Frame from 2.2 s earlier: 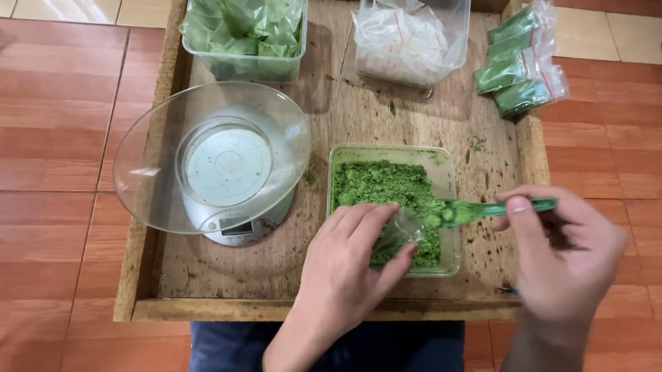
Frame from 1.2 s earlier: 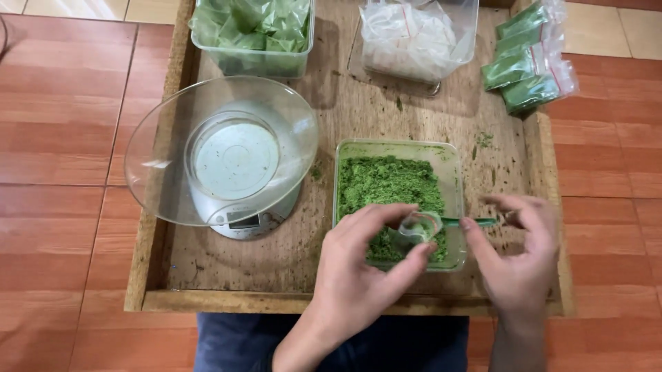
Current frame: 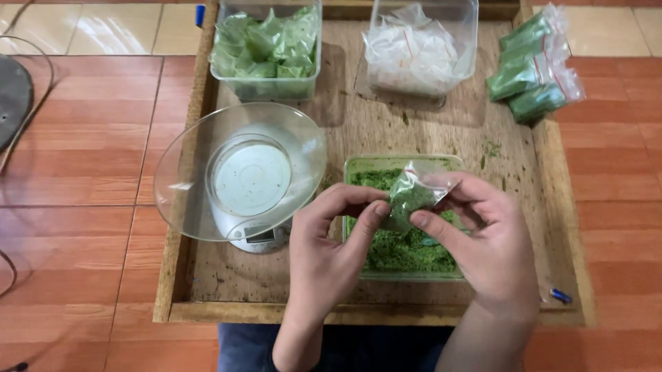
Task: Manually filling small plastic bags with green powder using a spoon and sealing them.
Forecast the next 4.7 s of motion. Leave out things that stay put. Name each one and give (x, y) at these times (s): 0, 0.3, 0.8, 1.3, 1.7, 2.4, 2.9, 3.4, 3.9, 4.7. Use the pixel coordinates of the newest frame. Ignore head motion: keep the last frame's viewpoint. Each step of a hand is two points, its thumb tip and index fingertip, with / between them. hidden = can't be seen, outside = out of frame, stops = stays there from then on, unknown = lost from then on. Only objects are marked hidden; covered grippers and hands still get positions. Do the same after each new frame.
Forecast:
small zip bag of green powder: (416, 195) (419, 203) (429, 191) (429, 203) (428, 199) (432, 199) (429, 203) (429, 208) (432, 218) (426, 220)
left hand: (384, 202)/(387, 202) (409, 232)/(398, 213) (398, 212)/(383, 223) (428, 237)/(403, 240) (423, 235)/(406, 230) (422, 232)/(411, 222) (432, 238)/(415, 217) (422, 235)/(408, 227) (416, 233)/(411, 222) (419, 239)/(409, 212)
right hand: (413, 217)/(421, 183) (420, 233)/(428, 186) (428, 209)/(451, 174) (431, 235)/(438, 187) (430, 225)/(446, 174) (430, 222)/(466, 158) (428, 218)/(444, 181) (427, 227)/(438, 186) (421, 238)/(425, 199) (423, 231)/(431, 212)

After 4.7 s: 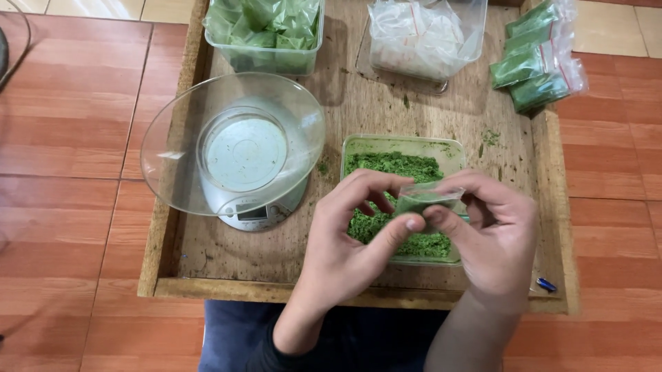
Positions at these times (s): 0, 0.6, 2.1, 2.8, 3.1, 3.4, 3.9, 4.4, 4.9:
small zip bag of green powder: (426, 200) (421, 195) (419, 190) (428, 201) (420, 204) (424, 196) (424, 197) (448, 199) (428, 191)
left hand: (420, 218)/(410, 190) (424, 223)/(406, 194) (424, 231)/(405, 184) (420, 218)/(410, 190) (401, 201)/(405, 190) (406, 203)/(409, 191) (413, 209)/(407, 180) (423, 230)/(406, 202) (352, 201)/(354, 190)
right hand: (422, 212)/(430, 193) (441, 192)/(441, 185) (431, 204)/(437, 189) (428, 206)/(434, 190) (420, 214)/(425, 192) (409, 212)/(429, 169) (420, 204)/(438, 175) (462, 188)/(436, 183) (410, 198)/(412, 179)

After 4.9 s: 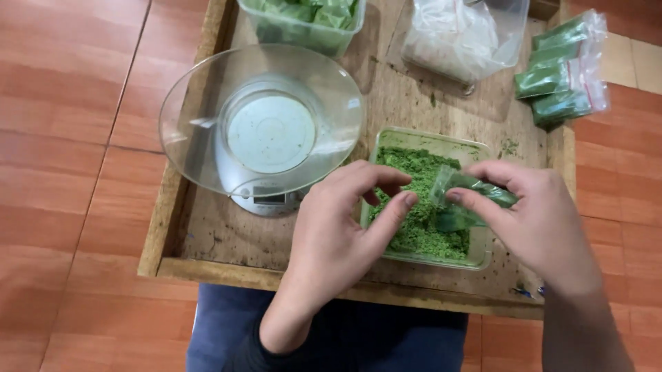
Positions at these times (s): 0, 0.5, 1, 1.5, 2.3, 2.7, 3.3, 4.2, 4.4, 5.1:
small zip bag of green powder: (468, 191) (467, 196) (476, 199) (481, 198) (490, 198) (483, 204) (477, 209) (475, 208) (490, 203) (581, 44)
left hand: (412, 195)/(410, 184) (409, 196)/(410, 171) (413, 195)/(417, 173) (420, 211)/(411, 206) (451, 230)/(436, 217) (464, 204)/(467, 196) (454, 196)/(456, 201) (463, 210)/(454, 214) (471, 208)/(465, 206) (457, 205)/(458, 194)
right hand: (449, 197)/(450, 178) (447, 203)/(445, 165) (454, 203)/(449, 193) (462, 200)/(473, 131) (471, 194)/(471, 167) (476, 201)/(475, 191) (490, 203)/(459, 186) (471, 205)/(503, 184) (490, 208)/(492, 191) (601, 38)/(601, 50)

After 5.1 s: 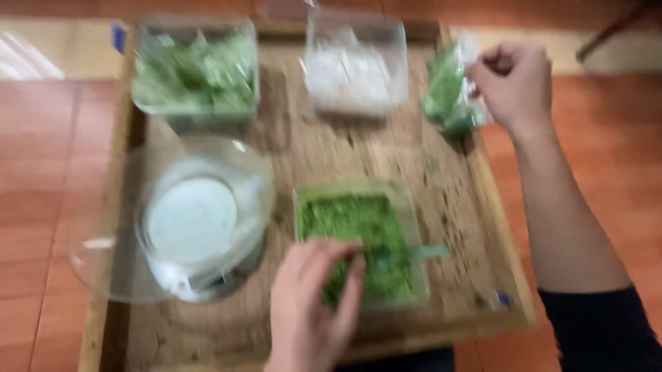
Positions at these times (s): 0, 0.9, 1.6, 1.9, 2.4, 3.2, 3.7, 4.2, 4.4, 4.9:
small zip bag of green powder: (453, 74) (452, 52) (452, 58) stops
empty clear zip bag: hidden hidden hidden hidden (361, 60) (345, 263) (358, 255) (371, 241) (370, 246) (383, 262)
left hand: (358, 262)/(358, 251) (363, 254)/(340, 274) (366, 252)/(347, 255) (378, 252)/(362, 263) (366, 269)/(348, 271) (347, 262)/(325, 222) (354, 267)/(335, 222) (342, 251)/(326, 228) (356, 260)/(328, 228) (378, 266)/(371, 262)
right hand: (468, 66)/(470, 77) (471, 33)/(488, 25) (435, 75)/(436, 89) (386, 73)/(369, 47) (350, 70)/(349, 68) (370, 251)/(357, 238) (377, 237)/(371, 239) (373, 260)/(364, 222) (371, 244)/(356, 236) (367, 258)/(372, 254)

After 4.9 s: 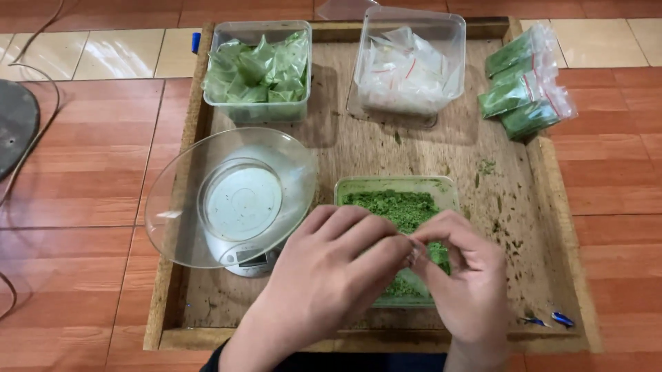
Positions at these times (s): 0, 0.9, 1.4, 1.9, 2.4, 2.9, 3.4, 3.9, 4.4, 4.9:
empty clear zip bag: (414, 254) (401, 272) (390, 271) (401, 258) (404, 261) (411, 263) (405, 280) (394, 323) (412, 260) (414, 258)
left hand: (406, 255)/(400, 250) (395, 279)/(388, 279) (381, 258)/(379, 251) (381, 248)/(379, 249) (380, 254)/(378, 250) (387, 280)/(390, 272) (410, 300)/(401, 290) (401, 304)/(394, 300) (395, 265)/(386, 257) (408, 252)/(401, 241)
right hand: (400, 250)/(406, 246) (389, 285)/(372, 255) (381, 284)/(374, 242) (428, 236)/(410, 221) (426, 238)/(424, 217) (441, 237)/(441, 218) (430, 271)/(419, 255) (419, 306)/(409, 275) (406, 261)/(414, 233) (402, 253)/(405, 244)

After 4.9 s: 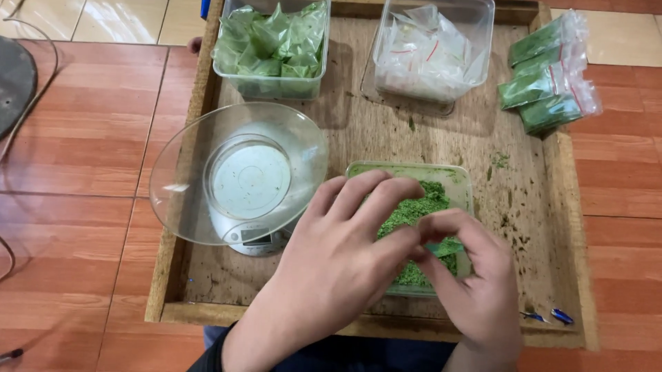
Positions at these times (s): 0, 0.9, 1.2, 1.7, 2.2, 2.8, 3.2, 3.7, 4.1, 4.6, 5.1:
empty clear zip bag: (426, 248) (391, 235) (418, 234) (401, 228) (388, 219) (401, 232) (402, 237) (405, 242) (394, 198) (387, 214) (380, 230)
left hand: (423, 242)/(416, 231) (348, 240)/(335, 224) (376, 260)/(354, 213) (358, 241)/(353, 217) (379, 224)/(354, 230) (398, 219)/(373, 222) (390, 229)/(388, 215) (389, 225)/(381, 217) (363, 188)/(352, 189) (395, 219)/(414, 182) (407, 258)/(390, 204)
right hand: (413, 242)/(416, 234) (426, 252)/(428, 255) (459, 250)/(463, 255) (446, 241)/(452, 242) (376, 259)/(416, 186) (405, 234)/(399, 226) (388, 234)/(393, 218) (393, 236)/(397, 232) (420, 228)/(410, 198) (406, 218)/(397, 221) (441, 251)/(426, 239)

